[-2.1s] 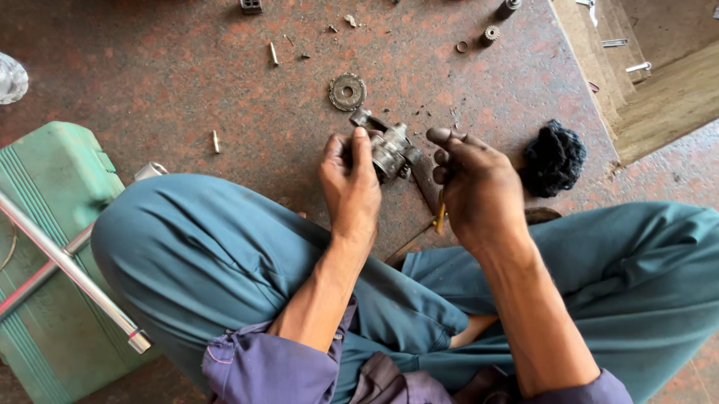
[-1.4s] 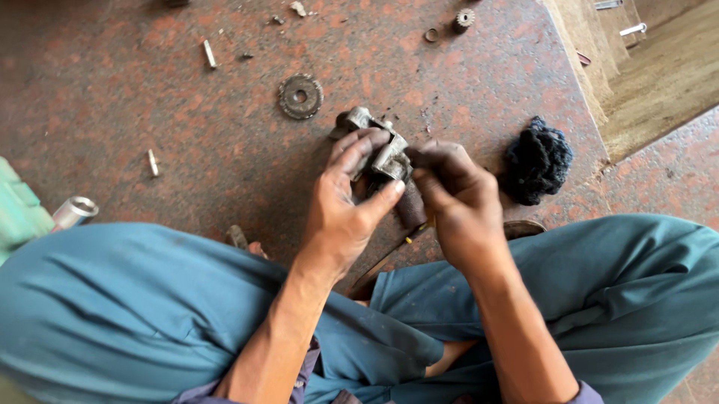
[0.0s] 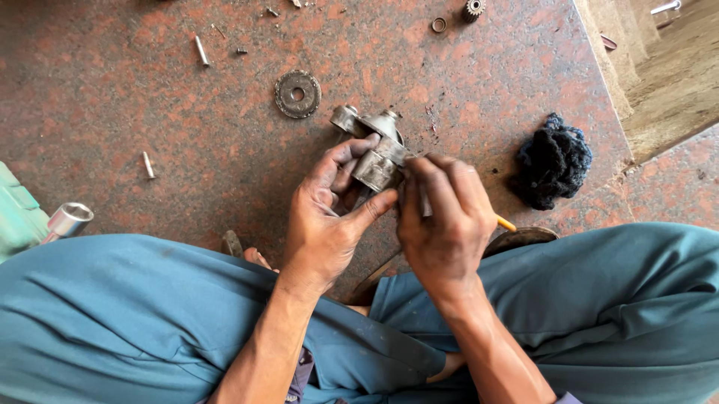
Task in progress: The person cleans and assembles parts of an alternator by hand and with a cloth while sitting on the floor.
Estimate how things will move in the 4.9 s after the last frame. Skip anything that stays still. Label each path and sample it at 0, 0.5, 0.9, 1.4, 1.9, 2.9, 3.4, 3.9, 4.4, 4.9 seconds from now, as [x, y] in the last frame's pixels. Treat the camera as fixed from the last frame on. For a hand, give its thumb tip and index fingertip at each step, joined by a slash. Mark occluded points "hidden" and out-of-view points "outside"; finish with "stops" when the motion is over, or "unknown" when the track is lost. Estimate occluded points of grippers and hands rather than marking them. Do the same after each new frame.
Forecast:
grey cast metal housing: [373, 157] [375, 157] [376, 155] [375, 151] [368, 137] [368, 138] [370, 141] [375, 132] [359, 117] [358, 114]
knife with orange-yellow handle: [463, 202] [464, 209] [468, 203] [477, 201] [488, 193] [491, 211] [478, 195] [495, 178] [463, 152] [465, 154]
left hand: [395, 195]/[372, 141] [396, 198]/[376, 141] [401, 201]/[384, 145] [404, 199]/[388, 144] [402, 183]/[389, 127] [408, 190]/[393, 131] [404, 177]/[381, 125] [381, 163]/[366, 116] [346, 98]/[353, 85] [331, 84]/[351, 83]
right hand: [410, 177]/[413, 164] [409, 187]/[409, 175] [412, 189]/[412, 176] [415, 190]/[415, 174] [416, 189]/[416, 163] [418, 183]/[420, 162] [418, 176]/[420, 160] [426, 157]/[425, 141] [386, 160]/[375, 139] [385, 137]/[381, 121]

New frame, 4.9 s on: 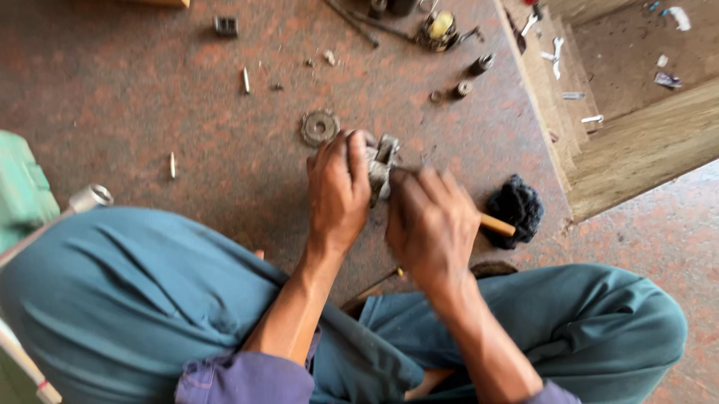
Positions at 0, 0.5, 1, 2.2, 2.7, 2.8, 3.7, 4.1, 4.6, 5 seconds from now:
grey cast metal housing: [374, 166] [378, 165] [377, 162] [392, 176] [352, 153] [356, 154] [366, 170] [370, 169] [363, 174] [342, 182]
knife with orange-yellow handle: [463, 210] [463, 207] [452, 217] [479, 167] [403, 198] [400, 199] [423, 229] [431, 227] [422, 263] [400, 257]
left hand: [358, 139]/[370, 141] [357, 139]/[371, 135] [353, 137]/[370, 137] [388, 152]/[392, 147] [360, 129]/[325, 126] [362, 129]/[336, 125] [354, 129]/[362, 137] [356, 134]/[361, 131] [350, 133]/[356, 141] [295, 143]/[320, 137]
right hand: [397, 188]/[397, 174] [396, 187]/[397, 173] [388, 197]/[387, 178] [418, 160]/[410, 150] [377, 193]/[377, 184] [379, 193]/[377, 184] [376, 196]/[385, 199] [373, 200]/[386, 214] [370, 218]/[387, 235] [358, 220]/[368, 228]

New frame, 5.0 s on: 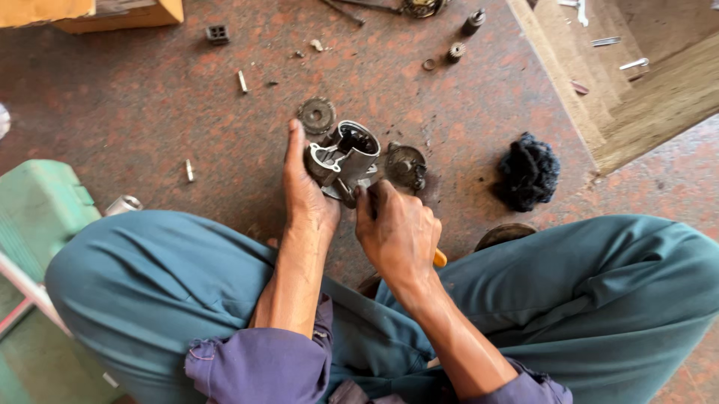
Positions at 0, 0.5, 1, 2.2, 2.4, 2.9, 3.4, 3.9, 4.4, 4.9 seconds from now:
grey cast metal housing: [343, 159] [345, 160] [341, 128] [333, 119] [338, 117] [333, 113] [352, 118] [344, 118] stops
knife with orange-yellow handle: [404, 224] [419, 218] [412, 221] [408, 211] [414, 214] [425, 209] stops
left hand: [292, 127]/[316, 120] [312, 148]/[344, 148] [317, 146]/[345, 128] [313, 148]/[353, 128] [323, 150]/[340, 121] [314, 148]/[351, 127] [333, 154]/[350, 122] [326, 153]/[348, 118] [331, 153]/[331, 118] [329, 152]/[339, 117]
right hand: [359, 192]/[371, 200] [376, 196]/[387, 197] [375, 187]/[386, 199] [374, 181]/[388, 194] [382, 173]/[394, 192] [382, 171]/[391, 182] [376, 170]/[393, 186] [376, 173]/[390, 188] [374, 173]/[389, 187] [372, 180]/[387, 187]

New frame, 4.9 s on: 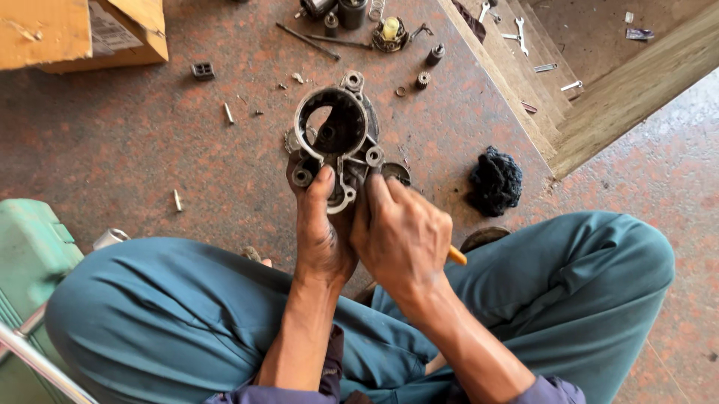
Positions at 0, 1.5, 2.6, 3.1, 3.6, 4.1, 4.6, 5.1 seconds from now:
grey cast metal housing: [335, 140] [347, 137] [319, 155] [317, 152] [311, 149] [314, 154] stops
knife with orange-yellow handle: [418, 223] [436, 200] [419, 222] [411, 227] [411, 242] [407, 240] [412, 232] [417, 228]
left hand: [323, 172]/[327, 140] [322, 178]/[350, 140] [283, 178]/[320, 137] [277, 180]/[334, 139] [273, 188]/[314, 128] [282, 191]/[321, 134] [286, 177]/[328, 138] [279, 182]/[319, 135]
right hand: [364, 195]/[379, 201] [395, 169]/[402, 175] [369, 198]/[379, 203] [361, 200]/[372, 206] [362, 212]/[369, 216] [356, 206]/[370, 218] [362, 202]/[375, 213] [366, 198]/[377, 210]

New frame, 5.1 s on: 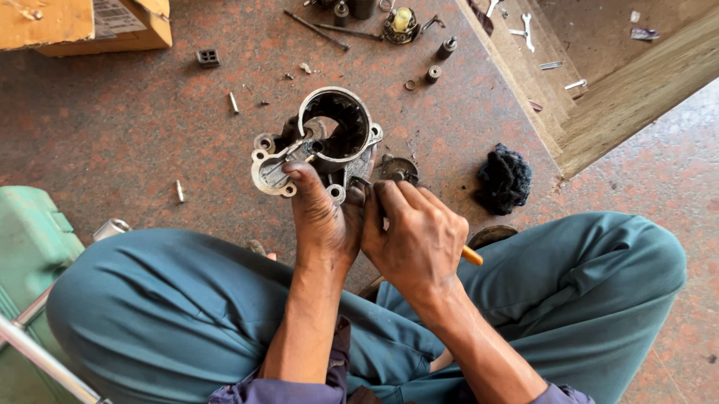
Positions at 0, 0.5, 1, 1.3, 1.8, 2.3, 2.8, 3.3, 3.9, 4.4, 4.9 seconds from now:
grey cast metal housing: [321, 144] [328, 149] [331, 150] [343, 152] [342, 151] [350, 151] [353, 146] [348, 151] [341, 139] [344, 154] [344, 180]
knife with orange-yellow handle: [427, 227] [429, 223] [436, 226] [439, 225] [500, 217] [507, 223] [438, 205] [401, 247] stops
black and blue cleaning rag: [503, 180] [503, 180] [503, 180] [503, 180] [503, 180] [503, 180] [503, 180] [503, 168] [413, 193] [374, 190] [346, 160]
left hand: [284, 176]/[323, 128] [291, 173]/[326, 135] [294, 174]/[331, 137] [320, 165]/[331, 135] [315, 155]/[346, 134] [330, 157]/[340, 136] [329, 157]/[321, 123] [290, 148]/[329, 125] [293, 154]/[327, 129] [324, 153]/[322, 132] [317, 152]/[349, 138]
right hand: [372, 195]/[383, 207] [375, 186]/[386, 198] [373, 197]/[391, 207] [374, 190]/[390, 201] [404, 197]/[413, 205] [407, 194]/[408, 192] [418, 202]/[407, 183] [502, 175]/[511, 146] [418, 235]/[407, 217] [395, 222]/[370, 198] [388, 193]/[365, 174]

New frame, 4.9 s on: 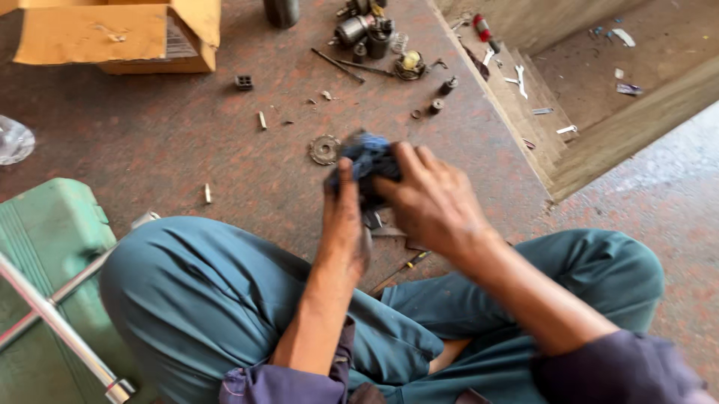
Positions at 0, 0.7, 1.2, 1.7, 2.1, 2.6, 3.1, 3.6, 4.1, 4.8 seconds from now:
grey cast metal housing: [359, 189] [374, 176] [384, 206] [403, 183] [409, 190] [400, 212] [400, 184] [419, 203] [393, 198] [358, 177]
black and blue cleaning rag: [368, 164] [383, 142] [412, 186] [462, 176] [501, 158] [405, 164] [443, 161] [530, 147] [624, 127] [380, 196]
left hand: [340, 161]/[364, 155] [403, 181]/[371, 140] [404, 235]/[376, 155] [421, 222]/[376, 155] [414, 234]/[387, 150] [411, 223]/[397, 163] [394, 183]/[404, 174] [405, 191]/[412, 167] [364, 174]/[400, 171] [342, 175]/[363, 163]
right hand: [398, 199]/[379, 182] [413, 166]/[407, 126] [424, 196]/[420, 181] [460, 188]/[461, 180] [486, 188]/[498, 141] [442, 182]/[439, 153] [449, 187]/[450, 162] [514, 172]/[510, 152] [637, 123]/[626, 108] [352, 257]/[371, 230]

